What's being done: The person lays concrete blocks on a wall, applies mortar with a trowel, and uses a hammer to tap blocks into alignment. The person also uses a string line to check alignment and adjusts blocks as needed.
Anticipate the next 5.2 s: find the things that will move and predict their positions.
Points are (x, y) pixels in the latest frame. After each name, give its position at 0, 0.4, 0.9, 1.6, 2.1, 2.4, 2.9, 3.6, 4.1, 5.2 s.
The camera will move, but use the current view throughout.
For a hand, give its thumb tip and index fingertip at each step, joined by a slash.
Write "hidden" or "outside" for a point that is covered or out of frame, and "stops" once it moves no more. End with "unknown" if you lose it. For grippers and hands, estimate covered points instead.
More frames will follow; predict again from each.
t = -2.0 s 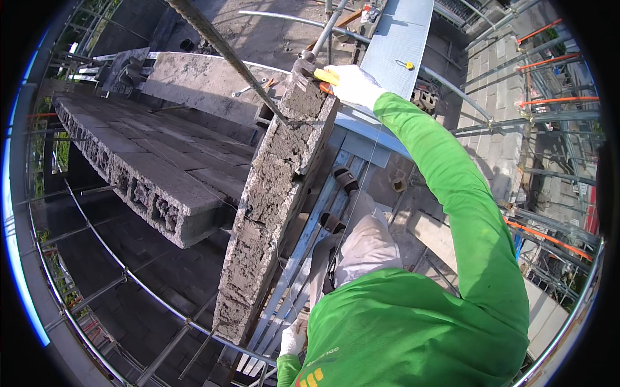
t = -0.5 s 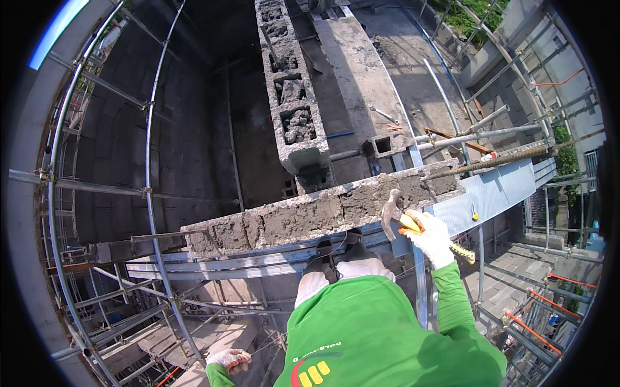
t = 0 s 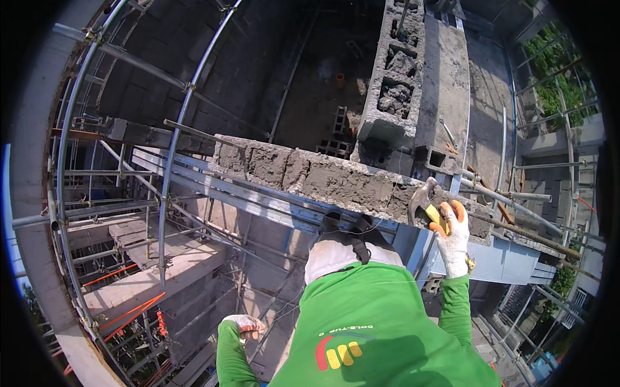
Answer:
claw hammer with yellow handle: (438, 219) (423, 202) (445, 231) (440, 225) stops
thin white string line: (286, 305) (308, 320) (269, 293) (247, 300) (217, 268) (187, 239) (221, 192) (406, 244) (459, 97) (272, 89)
left hand: (260, 328)/(263, 328) (286, 336)/(288, 340) (227, 302)/(229, 305) (180, 315)/(182, 310) (233, 336)/(239, 330) (236, 359)/(239, 345) (278, 276)/(280, 272) (287, 239)/(287, 242) (274, 229)/(274, 232) (210, 204)/(213, 202)
right hand: (431, 226)/(443, 205) (406, 221)/(413, 198) (425, 220)/(436, 182) (339, 242)/(336, 232) (180, 179)/(183, 171) (204, 161)/(196, 164) (204, 116)/(203, 114) (496, 194)/(484, 181) outside (320, 224)/(306, 199)

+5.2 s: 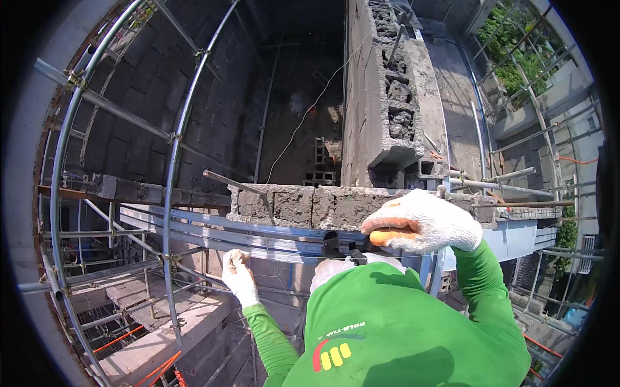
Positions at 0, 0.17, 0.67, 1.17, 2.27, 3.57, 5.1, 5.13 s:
claw hammer with yellow handle: (454, 223) (454, 223) (454, 223) (454, 223) (454, 223) (462, 223) (344, 214) (344, 214)
thin white string line: (295, 131) (338, 104) (424, 274) (288, 112) (303, 96) (305, 134) (237, 271) (232, 269)
left hand: (235, 255)/(238, 253) (241, 251)/(238, 246) (297, 245)/(297, 245) (265, 237)/(265, 238) (295, 208)/(294, 209) (259, 254)/(256, 253) (266, 262)/(270, 264) (268, 262)/(270, 263)
right hand: (386, 245)/(368, 227) (396, 271)/(393, 277) (462, 279)/(463, 267) (391, 241)/(386, 240) (402, 241)/(398, 242) (468, 238)/(470, 224) (220, 274)/(214, 283) (210, 274)/(202, 281)

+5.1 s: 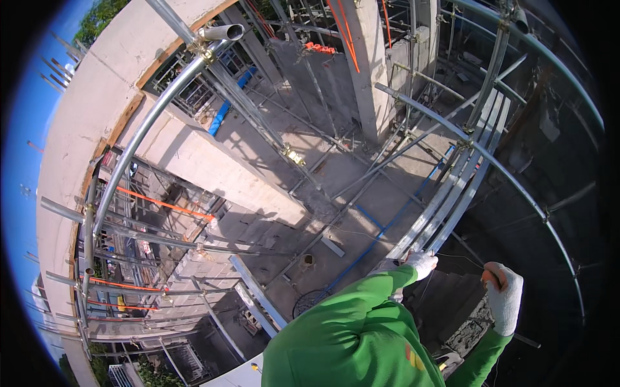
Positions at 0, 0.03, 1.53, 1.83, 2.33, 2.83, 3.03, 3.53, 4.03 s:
thin white string line: (459, 256) (465, 256) hidden hidden hidden (340, 319) (339, 313) (330, 352) (324, 348)
left hand: (434, 266)/(430, 265) (433, 267)/(430, 266) (449, 276)/(449, 274) (448, 276)/(447, 272) (445, 270)/(443, 270) (450, 265)/(449, 268) (452, 266)/(449, 267) (448, 260)/(447, 259) (449, 265)/(448, 264)

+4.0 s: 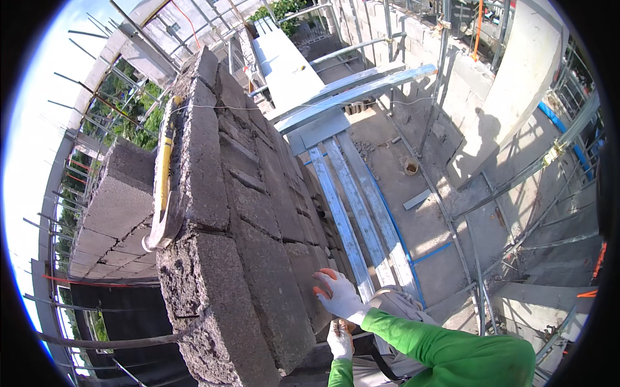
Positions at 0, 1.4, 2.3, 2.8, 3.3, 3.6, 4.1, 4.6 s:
thin white string line: (310, 105) (310, 250) (314, 266) (309, 254) (310, 249) (309, 248) (316, 267) (313, 259)
left hand: (342, 322)/(344, 322) (320, 327)/(321, 320) (322, 324)/(317, 320) (315, 322)/(316, 319) (315, 325)/(313, 321) (325, 323)/(320, 318) (329, 319)/(330, 314) (332, 312)/(333, 312)
right hand: (317, 292)/(317, 276) (354, 345)/(350, 337) (365, 347)/(353, 338) (363, 351)/(356, 344) (362, 347)/(355, 340) (364, 342)/(352, 335) (359, 346)/(349, 341) (356, 315)/(344, 306)

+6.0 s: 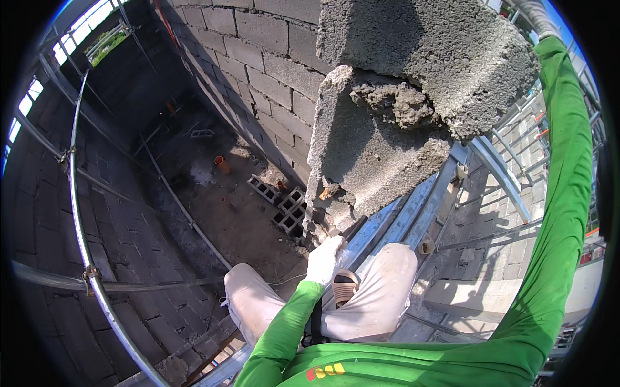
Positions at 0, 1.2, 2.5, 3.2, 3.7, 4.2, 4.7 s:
claw hammer with yellow handle: hidden (393, 240) (402, 252) (378, 251) (396, 263) (387, 255) (390, 258)
thin white string line: (286, 281) (376, 206) (376, 200) hidden hidden (376, 201) (375, 201)
small metal nail: hidden (376, 223) (365, 213) (367, 212) (364, 210) stops
left hand: (341, 251)/(343, 245) (364, 223)/(358, 230) (363, 215)/(365, 213) (360, 212)/(362, 212) stops
right hand: (495, 1)/outside (380, 240)/(374, 230) (389, 248)/(390, 241) (363, 261)/(363, 254) (377, 264)/(374, 260) (371, 260)/(369, 253) (364, 259)/(363, 251)

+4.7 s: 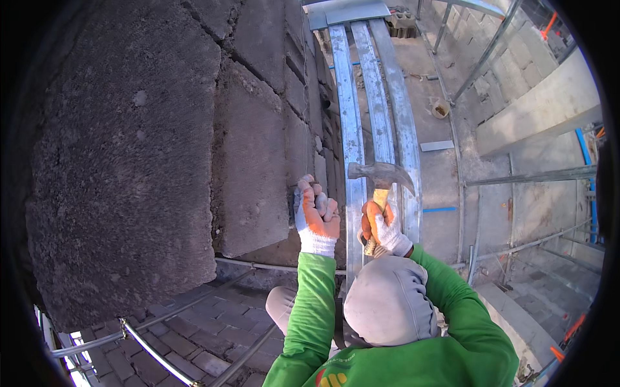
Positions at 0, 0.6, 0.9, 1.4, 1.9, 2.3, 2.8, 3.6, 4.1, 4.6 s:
claw hammer with yellow handle: (379, 201) (394, 183) (399, 166) (403, 187) stops
thin white string line: (312, 155) (339, 249) (328, 192) (357, 223) (385, 169) (368, 143) (352, 127) (344, 90) (347, 106) (328, 89)
left hand: (302, 183)/(306, 179) (310, 194)/(315, 185) (338, 231)/(333, 217) (352, 229)/(354, 223) (379, 176)/(386, 155) (363, 150)/(361, 141) (347, 143)/(351, 139) (339, 100)/(340, 93) (348, 117)/(347, 113) (313, 105)/(322, 96)
right hand: (362, 213)/(357, 203) (383, 191)/(386, 184) (401, 179)/(405, 167) (360, 180)/(348, 176) (399, 189)/(389, 177) (378, 140)/(371, 138) (360, 117)/(353, 113) (352, 81)/(347, 78) (355, 98)/(349, 96) (336, 77)/(332, 70)

